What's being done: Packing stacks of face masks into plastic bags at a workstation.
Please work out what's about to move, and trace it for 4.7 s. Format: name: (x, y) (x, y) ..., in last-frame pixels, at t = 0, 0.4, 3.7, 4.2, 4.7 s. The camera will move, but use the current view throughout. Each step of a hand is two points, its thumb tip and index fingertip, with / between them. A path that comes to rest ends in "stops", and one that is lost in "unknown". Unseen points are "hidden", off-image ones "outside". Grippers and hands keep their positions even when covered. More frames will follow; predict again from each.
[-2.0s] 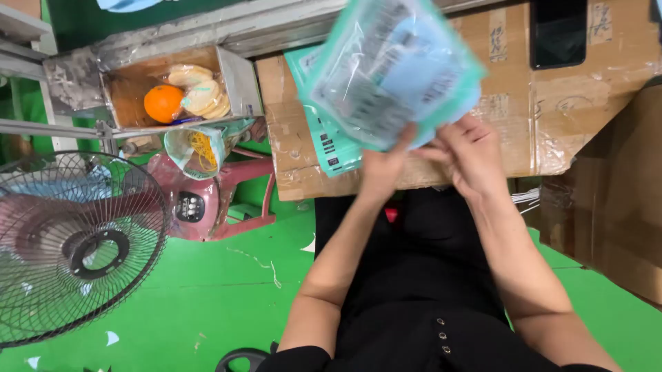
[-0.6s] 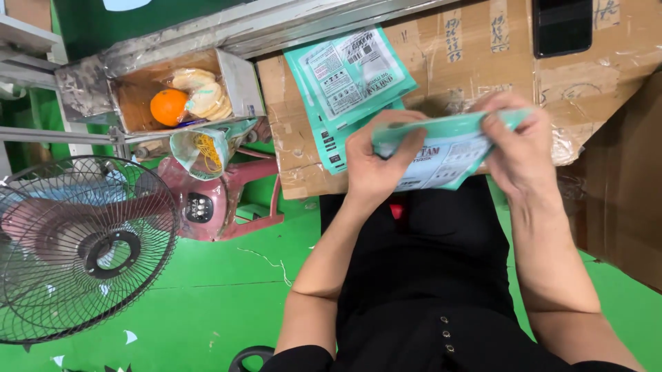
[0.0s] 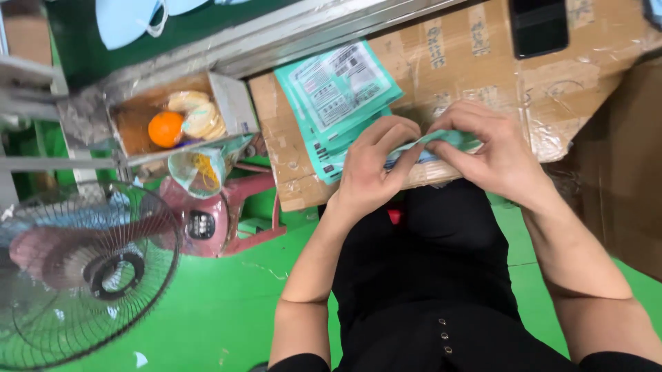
teal plastic mask bag: (432, 150) outside outside hidden hidden
stack of blue face masks: (408, 73) (395, 10) outside hidden hidden
left hand: (416, 149)/(414, 140) outside outside outside unknown
right hand: (434, 147)/(435, 133) outside unknown

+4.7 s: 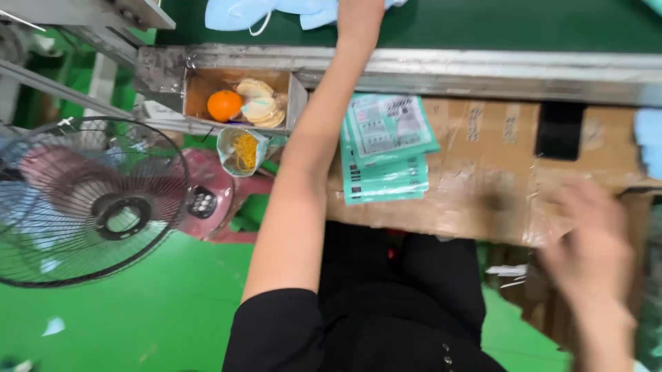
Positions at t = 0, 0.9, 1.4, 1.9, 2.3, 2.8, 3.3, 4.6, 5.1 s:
stack of blue face masks: (425, 87) (517, 184) (523, 191) (525, 177) (504, 166) (431, 177) (436, 174) (420, 190) (445, 190)
teal plastic mask bag: (390, 126) (390, 126) (390, 126) (390, 126) (386, 132) (404, 126) (409, 127) (420, 191) (435, 193)
right hand: (553, 219)/(563, 202) (500, 207)/(551, 164) (492, 208)/(563, 171) (520, 200)/(540, 176) (525, 173)/(527, 156) (440, 175)/(443, 169) (449, 172)/(459, 160) (466, 197)/(481, 183) (492, 186)/(492, 179)

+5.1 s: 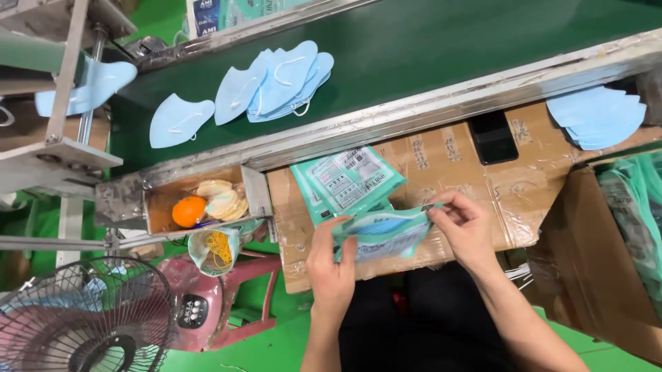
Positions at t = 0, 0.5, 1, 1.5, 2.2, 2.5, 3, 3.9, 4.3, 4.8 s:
stack of blue face masks: (383, 232) (400, 257) (390, 260) hidden hidden hidden hidden hidden hidden hidden
teal plastic mask bag: (383, 234) (403, 251) (392, 253) (437, 90) hidden hidden hidden hidden hidden hidden
stack of empty teal bags: (344, 186) (344, 186) (344, 186) (344, 186) (344, 186) (314, 213) (316, 206) (326, 214) (332, 247) (313, 335)
left hand: (347, 235)/(345, 223) (359, 242)/(358, 238) (369, 247)/(364, 241) (331, 138)/(292, 103) (297, 218)/(284, 204) (297, 221)/(288, 208) (291, 231)/(286, 217) (310, 217)/(310, 205) (316, 264)/(323, 247) (294, 354)/(294, 323)
right hand: (431, 212)/(429, 205) (430, 208)/(431, 205) (405, 227)/(403, 225) (461, 128)/(468, 114) (395, 179)/(393, 173) (370, 171)/(369, 159) (374, 168)/(371, 160) (377, 192)/(373, 183) (350, 208)/(354, 204) (215, 212)/(216, 222)

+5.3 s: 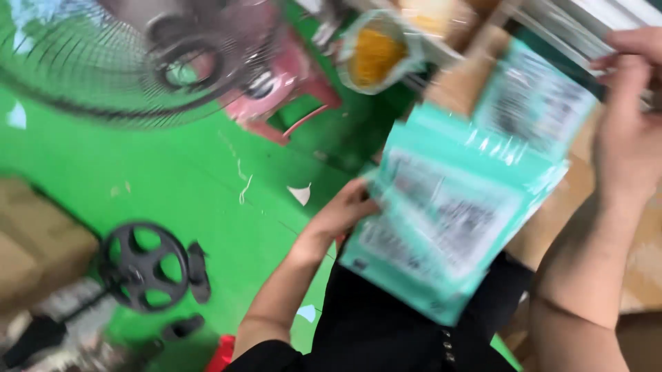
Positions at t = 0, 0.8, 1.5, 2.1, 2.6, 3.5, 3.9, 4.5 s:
stack of empty teal bags: (447, 212) (515, 121) (532, 122) (543, 120) stops
stack of blue face masks: hidden hidden hidden outside outside (658, 250) (647, 245) (651, 206)
teal plastic mask bag: hidden (510, 102) (529, 101) (537, 99) stops
left hand: (388, 200)/(397, 171) (485, 91)/(483, 65) (498, 66)/(487, 28) outside outside (584, 254)/(653, 187) (585, 248)/(638, 192) (520, 154)/(538, 148)
right hand: (618, 79)/(602, 63) (598, 179)/(601, 163) (625, 106)/(608, 94) (589, 141)/(585, 123) (591, 150)/(591, 130) (610, 246)/outside (595, 243)/outside (653, 215)/(661, 197)

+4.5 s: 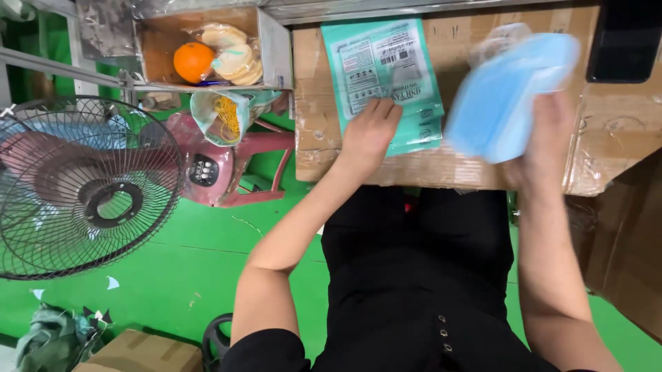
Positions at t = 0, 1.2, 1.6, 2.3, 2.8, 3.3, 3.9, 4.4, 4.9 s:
stack of blue face masks: (509, 95) (428, 88) (425, 81) (455, 171) (459, 190) hidden hidden hidden hidden
teal plastic mask bag: (380, 70) (367, 55) (422, 89) (425, 154) (427, 166) outside outside hidden hidden
stack of blue face masks: outside outside outside outside outside outside (615, 119) (554, 130) (547, 137)
left hand: (388, 125)/(395, 112) (407, 120)/(400, 106) (460, 196)/(464, 193) (386, 141)/(389, 124) (429, 160)/(436, 150) outside (548, 151)/(572, 58) (520, 168)/(515, 82) (517, 150)/(514, 89)
right hand: (529, 96)/(528, 76) (453, 123)/(455, 108) (468, 128)/(471, 116) (528, 115)/(530, 118) (479, 150)/(484, 141) (578, 19)/outside (568, 134)/(589, 102) (523, 146)/(601, 89) (519, 152)/(570, 108)

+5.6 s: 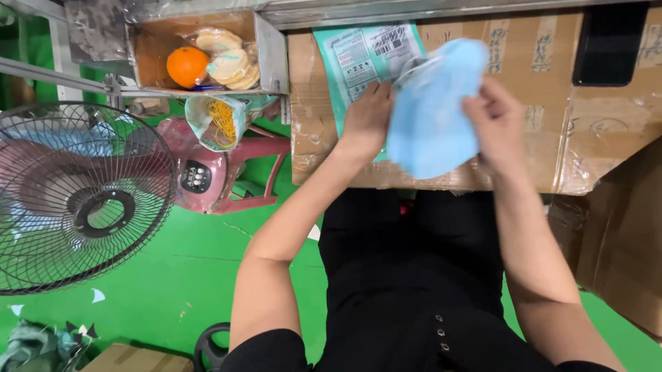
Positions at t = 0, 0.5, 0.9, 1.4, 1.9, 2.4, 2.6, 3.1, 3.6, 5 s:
stack of blue face masks: (437, 112) (427, 97) (430, 129) (441, 110) (451, 61) (465, 119) (450, 126) (446, 157) (467, 133) hidden
teal plastic mask bag: (370, 64) (373, 59) (409, 66) (410, 65) (440, 57) (444, 117) (435, 120) (442, 147) (466, 122) hidden
stack of blue face masks: outside outside outside outside outside outside outside outside outside (527, 132)
left hand: (391, 110)/(394, 97) (403, 100)/(406, 79) (411, 91)/(404, 86) (420, 127)/(412, 109) (457, 168)/(461, 152) (395, 125)/(403, 109) (384, 119)/(382, 102) (411, 128)/(413, 122) (441, 123)/(428, 90) (496, 155)/(504, 89)
right hand: (470, 98)/(470, 80) (449, 87)/(451, 75) (449, 113)/(462, 108) (459, 102)/(477, 86) (472, 113)/(471, 108) (511, 116)/(550, 77) (517, 94)/(521, 84) (487, 113)/(493, 116) (502, 95)/(506, 93) (502, 151)/(571, 96)

